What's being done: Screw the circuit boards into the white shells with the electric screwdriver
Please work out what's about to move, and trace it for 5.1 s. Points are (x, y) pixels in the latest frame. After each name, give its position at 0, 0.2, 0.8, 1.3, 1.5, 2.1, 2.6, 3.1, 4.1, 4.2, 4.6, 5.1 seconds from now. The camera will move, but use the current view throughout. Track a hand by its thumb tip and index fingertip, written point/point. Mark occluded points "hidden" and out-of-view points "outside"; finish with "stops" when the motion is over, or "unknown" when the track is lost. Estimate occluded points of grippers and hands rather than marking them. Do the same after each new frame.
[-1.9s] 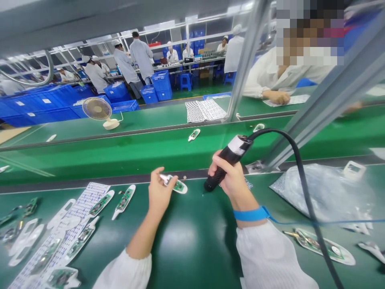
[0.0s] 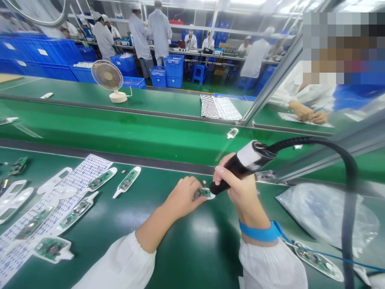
black electric screwdriver: (241, 167) (239, 166) (244, 168) (243, 168) (245, 168) (272, 194) (240, 228) (252, 228) stops
white shell with circuit board: (202, 193) (203, 192) (205, 193) (204, 192) (206, 192) (199, 196) (195, 197) (197, 195) (203, 202) (200, 201) (194, 199) (198, 200)
left hand: (205, 197)/(200, 193) (205, 196)/(201, 194) (206, 196)/(201, 193) (206, 196)/(202, 193) (205, 196)/(202, 193) (196, 199)/(194, 183) (187, 194)/(188, 191) (188, 194)/(192, 190) (189, 198)/(185, 198) (189, 197)/(185, 196) (193, 199)/(191, 189) (191, 198)/(184, 195)
right hand: (215, 166)/(221, 169) (212, 167)/(220, 173) (212, 175)/(216, 167) (211, 176)/(219, 173) (212, 176)/(219, 172) (285, 172)/(269, 180) (238, 216)/(243, 230) (197, 197)/(196, 191) (198, 199)/(193, 195) stops

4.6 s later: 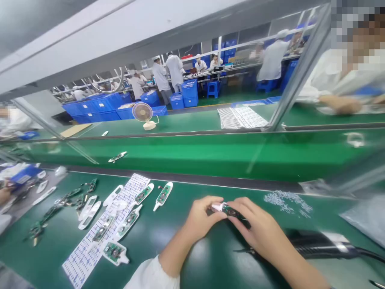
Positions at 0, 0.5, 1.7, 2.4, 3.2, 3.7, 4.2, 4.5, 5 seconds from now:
black electric screwdriver: (304, 245) (304, 245) (304, 245) (304, 245) (304, 245) (304, 245) (304, 245) (304, 245) (328, 271)
white shell with circuit board: (227, 210) (229, 211) (231, 210) (234, 211) (230, 146) (303, 149) stops
left hand: (228, 214)/(224, 204) (225, 213)/(217, 210) (226, 210)/(223, 203) (222, 207)/(221, 201) (220, 148)/(214, 147) (221, 185)/(212, 181) (223, 185)/(215, 181) (222, 185)/(214, 180) (286, 254)/(279, 229)
right hand: (234, 214)/(227, 208) (232, 215)/(225, 209) (237, 204)/(229, 210) (233, 218)/(226, 197) (345, 203)/(295, 215) outside outside outside unknown

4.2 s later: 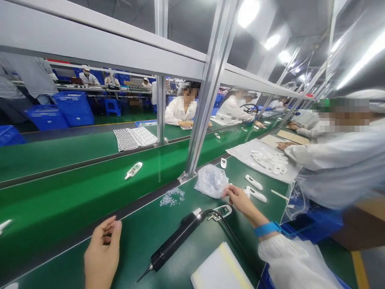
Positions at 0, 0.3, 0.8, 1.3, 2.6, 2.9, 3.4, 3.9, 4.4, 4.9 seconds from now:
black electric screwdriver: (176, 240) (176, 240) (186, 235) (244, 233) (184, 168) (181, 170) (152, 179) (122, 197) (115, 205) (117, 204)
white shell with circuit board: (3, 227) (3, 227) (3, 227) (3, 227) (133, 234) (133, 238) (122, 242) (119, 244) (123, 241) (122, 240)
left hand: (120, 219)/(114, 219) (119, 220)/(113, 218) (175, 243)/(171, 225) (219, 245)/(208, 218) (128, 218)/(124, 226) (125, 227)/(121, 237) (144, 231)/(145, 223) (148, 230)/(147, 231) (145, 239)/(137, 237) (143, 238)/(138, 236)
right hand: (225, 187)/(225, 194) (227, 186)/(229, 195) (242, 189)/(238, 193) (232, 224)/(218, 214) (185, 156)/(182, 162) (183, 158)/(180, 164) (170, 164)/(156, 174) (147, 182)/(135, 191) (135, 195)/(130, 197) (130, 199)/(131, 203)

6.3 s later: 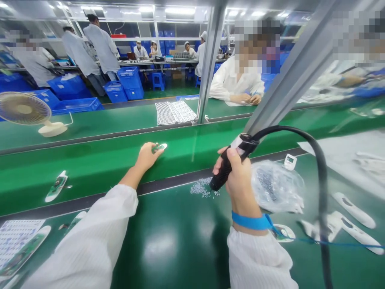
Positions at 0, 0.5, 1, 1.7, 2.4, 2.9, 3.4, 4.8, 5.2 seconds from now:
black electric screwdriver: (233, 161) (226, 165) (219, 166) (225, 166) (226, 168) (192, 179) (176, 185) (179, 178) (185, 176)
white shell with circuit board: (158, 148) (192, 147) (192, 147) (192, 147) (192, 147) (192, 147) (192, 147) hidden hidden
white shell with circuit board: (57, 186) (57, 186) (57, 186) (57, 186) (118, 167) (178, 198) (183, 200) stops
left hand: (162, 149)/(157, 148) (201, 197)/(201, 192) (201, 199)/(202, 194) (205, 202)/(203, 200) (116, 168)/(114, 167) (165, 202)/(164, 207) (176, 208)/(173, 207) (176, 208)/(174, 205) (175, 208)/(173, 203)
right hand: (227, 147)/(220, 153) (227, 149)/(214, 154) (216, 149)/(209, 157) (226, 150)/(210, 156) (231, 149)/(212, 152) (191, 174)/(178, 171) (168, 184)/(167, 177) (164, 176)/(171, 178) (168, 174)/(174, 179)

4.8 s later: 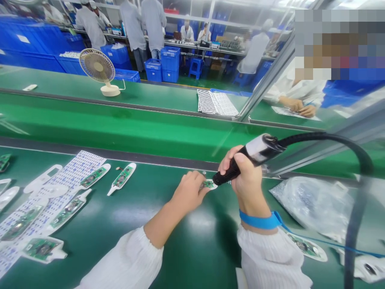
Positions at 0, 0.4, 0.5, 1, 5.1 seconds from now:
black electric screwdriver: (247, 159) (250, 159) (251, 160) (297, 162) hidden
white shell with circuit board: (207, 185) (213, 185) (215, 185) (213, 143) (257, 141)
left hand: (207, 188)/(206, 185) (206, 187)/(206, 183) (206, 187)/(206, 183) (202, 146)/(198, 144) (226, 187)/(220, 185)
right hand: (233, 152)/(232, 157) (234, 152)/(234, 159) (240, 152)/(237, 157) (299, 148)/(284, 151) unknown

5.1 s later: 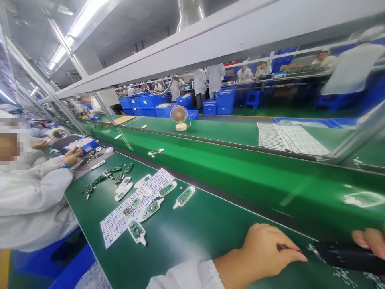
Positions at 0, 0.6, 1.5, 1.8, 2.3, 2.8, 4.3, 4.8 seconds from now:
black electric screwdriver: hidden hidden (377, 234) (368, 232) (366, 229) (374, 232) (361, 231) (379, 235)
white shell with circuit board: (185, 197) (186, 195) (282, 248) (282, 249) (286, 250) (281, 249) (280, 246) (278, 246)
left hand: (317, 261)/(303, 253) (187, 200)/(183, 189) (279, 251)/(278, 246) (284, 255)/(278, 248) (288, 258)/(279, 248) (282, 253)/(278, 247) (280, 251)/(277, 245) (278, 250)/(277, 246)

